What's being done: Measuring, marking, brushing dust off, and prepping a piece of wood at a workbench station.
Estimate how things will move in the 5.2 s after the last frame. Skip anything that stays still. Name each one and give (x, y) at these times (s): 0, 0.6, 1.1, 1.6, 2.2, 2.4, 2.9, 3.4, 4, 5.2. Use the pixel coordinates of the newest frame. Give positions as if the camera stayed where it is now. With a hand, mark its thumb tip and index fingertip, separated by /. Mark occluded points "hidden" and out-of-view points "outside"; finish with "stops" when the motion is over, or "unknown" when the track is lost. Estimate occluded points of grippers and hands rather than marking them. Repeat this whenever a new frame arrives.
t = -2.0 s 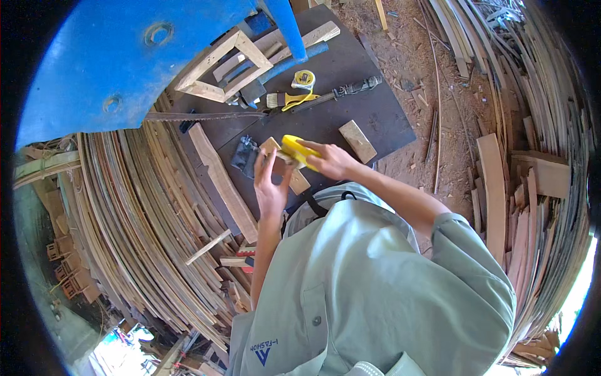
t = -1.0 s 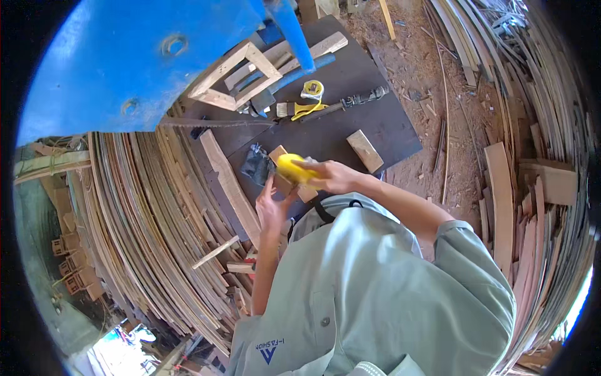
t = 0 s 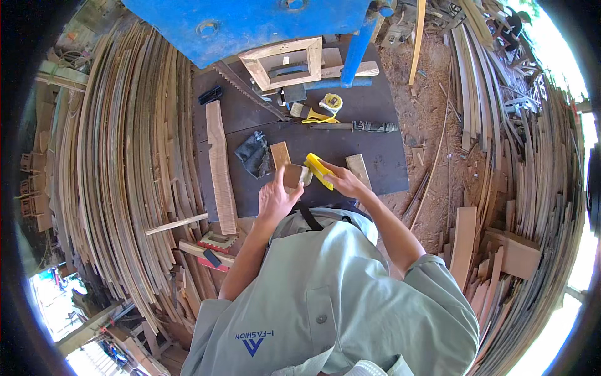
yellow sanding block: (320, 170) (301, 175) (320, 163) (327, 151) (292, 143) (301, 148) (311, 163) (324, 165) (318, 162) (319, 155)
small wooden block: (297, 176) (292, 184) (299, 173) (293, 173) (282, 172) (287, 168) (294, 180) (294, 173) (297, 179) (308, 166)
left hand: (300, 185)/(282, 165) (300, 187)/(291, 173) (306, 185)/(294, 168) (306, 178)/(294, 170) (295, 179)/(282, 171) (298, 177)/(283, 168) (304, 189)/(294, 174) (305, 184)/(293, 168) (306, 188)/(295, 173) (315, 176)/(302, 159)
right hand: (325, 178)/(321, 161) (317, 186)/(308, 164) (324, 175)/(325, 159) (329, 145)/(323, 134) (290, 156)/(281, 141) (289, 160)/(280, 144) (321, 171)/(314, 151) (331, 169)/(327, 155) (325, 172)/(322, 155) (331, 174)/(323, 147)

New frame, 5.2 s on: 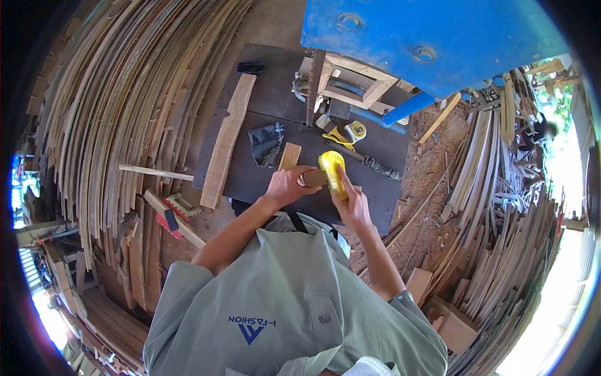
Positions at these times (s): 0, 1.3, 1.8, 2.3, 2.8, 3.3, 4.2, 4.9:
yellow sanding block: (333, 173) (340, 172) (325, 179) (318, 185) (314, 189) (319, 186) (343, 165) (320, 183)
left hand: (317, 189)/(312, 169) (333, 187)/(323, 174) (324, 191)/(317, 175) (324, 191)/(317, 174) (319, 192)/(312, 170) (323, 190)/(314, 173) (328, 188)/(326, 171) (326, 189)/(318, 177)
right hand: (335, 195)/(341, 168) (343, 195)/(342, 171) (335, 199)/(334, 173) (332, 202)/(325, 179) (330, 204)/(317, 181) (334, 202)/(322, 178) (342, 194)/(335, 169) (337, 201)/(325, 178)

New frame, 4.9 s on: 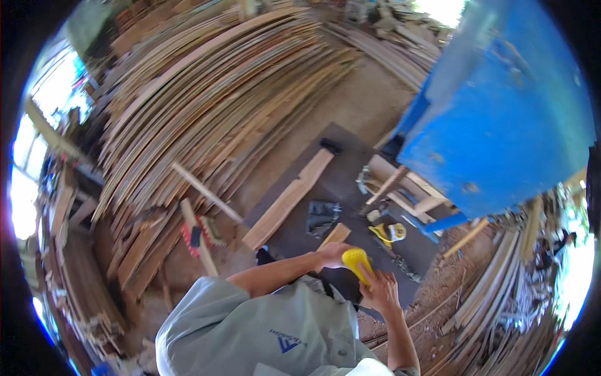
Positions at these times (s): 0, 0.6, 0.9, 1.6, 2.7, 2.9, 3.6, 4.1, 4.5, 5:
yellow sanding block: (358, 264) (377, 259) (374, 256) (354, 266) (359, 262) (354, 257) (358, 255) (364, 252) stops
small wooden block: hidden (358, 258) (355, 259) (340, 256) (337, 249) (336, 253) (341, 253) (349, 251) stops
left hand: (358, 272)/(354, 260) (355, 268)/(358, 255) (352, 270)/(356, 254) (335, 264)/(339, 248) (334, 260)/(330, 243) (337, 263)/(337, 247) (345, 264)/(344, 247) (351, 262)/(351, 244) stops
right hand: (365, 284)/(364, 262) (369, 282)/(371, 259) (367, 276)/(375, 255) (348, 273)/(359, 261) (351, 271)/(362, 257) (353, 270)/(362, 253) (358, 269)/(366, 250) (362, 267)/(368, 250) (367, 264)/(370, 251) (361, 265)/(367, 250)

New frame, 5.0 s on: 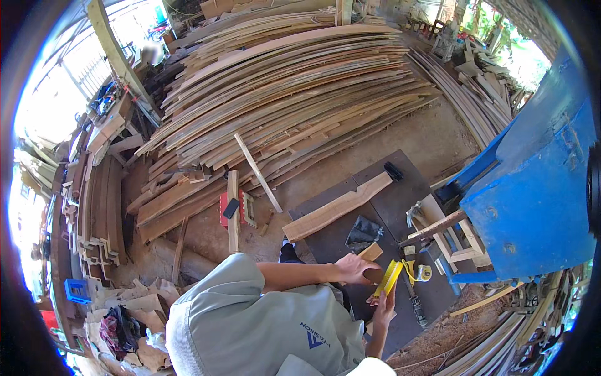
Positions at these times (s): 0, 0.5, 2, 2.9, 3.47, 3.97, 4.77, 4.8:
yellow sanding block: (389, 279) (382, 289) (379, 288) (384, 283) (386, 279) stops
left hand: (373, 286)/(379, 270) (373, 293)/(383, 275) (373, 281)/(377, 263) (383, 279)/(380, 273) (390, 260)/(378, 265) stops
right hand: (383, 292)/(393, 280) (381, 293)/(388, 286) (377, 291)/(387, 284) (374, 293)/(394, 281) (375, 284)/(393, 274) stops

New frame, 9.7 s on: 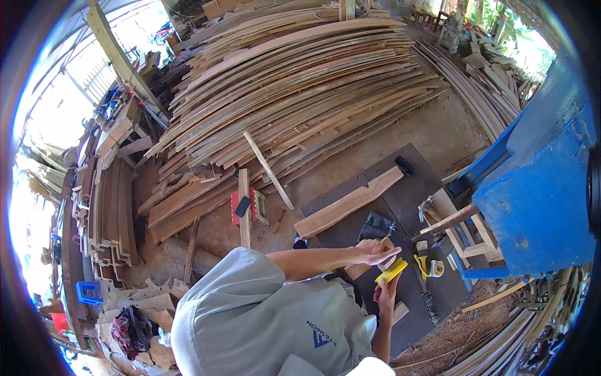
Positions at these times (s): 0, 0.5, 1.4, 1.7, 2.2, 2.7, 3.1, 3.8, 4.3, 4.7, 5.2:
small wooden block: (386, 262) (388, 262) (379, 257) (378, 256) (377, 267) (376, 270) (385, 267) (377, 264) (377, 261) (373, 261) (381, 265)
left hand: (400, 251)/(385, 259) (401, 255)/(382, 263) (387, 255)/(373, 249) (383, 258)/(367, 257) (376, 278)/(373, 259) (374, 285)/(376, 265) (383, 279)/(388, 255) (374, 278)/(376, 253) (374, 275)/(377, 251) (377, 274)/(386, 254) (382, 283)/(395, 266)
right hand: (383, 280)/(400, 271) (386, 280)/(401, 271) (375, 281)/(392, 277) (379, 286)/(391, 279) (385, 289)/(395, 278) (381, 292)/(391, 282) (387, 292)/(393, 282) (383, 280)/(391, 272) (387, 278)/(396, 267) (382, 290)/(396, 270) (395, 295)/(400, 274)

